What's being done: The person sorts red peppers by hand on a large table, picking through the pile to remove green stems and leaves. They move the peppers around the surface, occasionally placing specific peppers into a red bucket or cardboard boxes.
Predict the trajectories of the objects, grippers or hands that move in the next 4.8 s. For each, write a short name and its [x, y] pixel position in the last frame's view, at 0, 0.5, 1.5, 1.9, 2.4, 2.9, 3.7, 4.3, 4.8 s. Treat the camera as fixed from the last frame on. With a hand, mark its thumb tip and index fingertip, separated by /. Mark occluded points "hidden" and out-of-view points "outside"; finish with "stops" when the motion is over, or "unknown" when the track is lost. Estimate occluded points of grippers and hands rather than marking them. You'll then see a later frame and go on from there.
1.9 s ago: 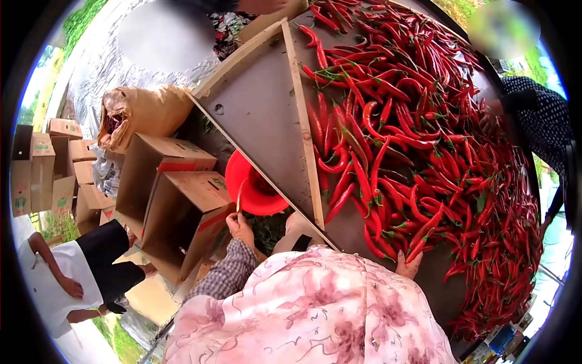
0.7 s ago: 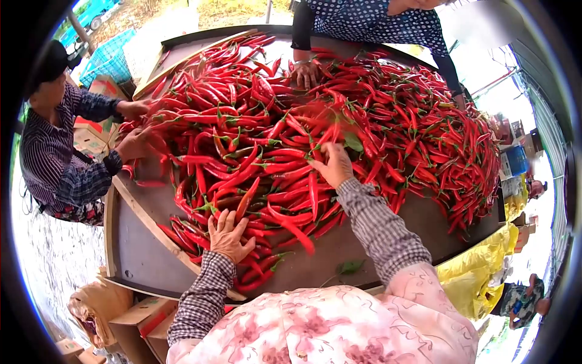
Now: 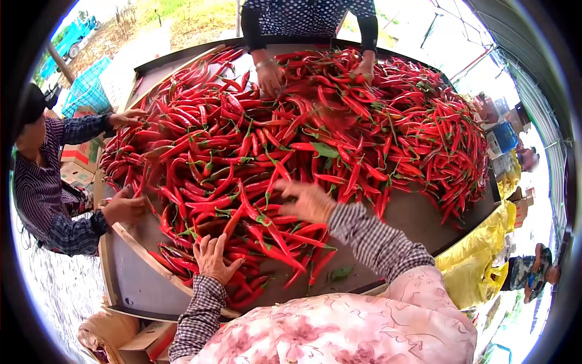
pile of red peppers: [241, 200] [250, 205] [229, 215] [215, 233] [231, 212] [227, 216] [249, 204] [249, 201] [269, 203]
broad green leaf: [325, 150] [360, 135] hidden hidden hidden hidden hidden hidden hidden
left hand: [242, 261]/[222, 234] [243, 262]/[224, 234] [266, 238]/[259, 226] [228, 245]/[242, 234] [231, 266]/[225, 255] [230, 271]/[228, 262] [226, 267]/[225, 255] stops
right hand: [283, 211]/[278, 189] [357, 141]/[354, 138] [333, 164]/[335, 160] [238, 263]/[230, 246] [278, 121]/[288, 100] [266, 147]/[271, 131] [319, 163]/[317, 148] [279, 181]/[285, 155] [323, 195]/[332, 169]

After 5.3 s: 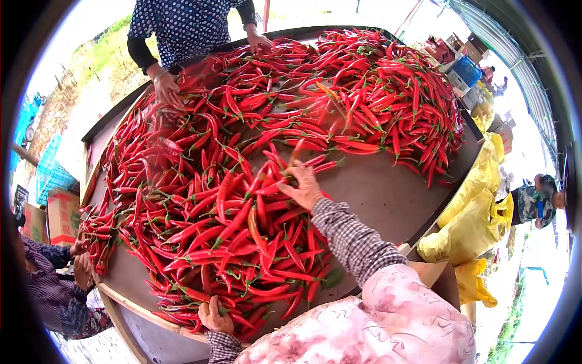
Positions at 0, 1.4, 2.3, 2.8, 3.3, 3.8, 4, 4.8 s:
pile of red peppers: [232, 237] [236, 219] [236, 219] [236, 219] [224, 261] [209, 272] [216, 267] [181, 260]
orange-green pepper: [328, 94] [321, 97] [203, 278] [195, 291] outside hidden hidden hidden
left hand: [218, 304]/[216, 297] [217, 301]/[213, 295] [205, 281]/[213, 276] [175, 286]/[192, 291] outside outside outside [255, 309]/[224, 285]
right hand: [279, 188]/[286, 172] [326, 106]/[333, 96] [221, 268]/[216, 260] [332, 160]/[331, 160] [306, 180]/[310, 166] [288, 181]/[304, 165] [291, 181]/[303, 163] [271, 218]/[283, 182]

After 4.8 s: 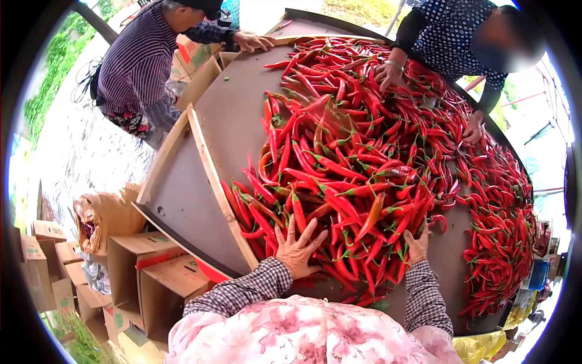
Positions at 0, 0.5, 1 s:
pile of red peppers: [341, 187] [350, 200] [363, 202]
left hand: [319, 272]/[325, 233] [325, 261]/[327, 226] [309, 245]/[319, 218]
right hand: [402, 229]/[423, 216] [404, 211]/[416, 197] [393, 214]/[413, 202]

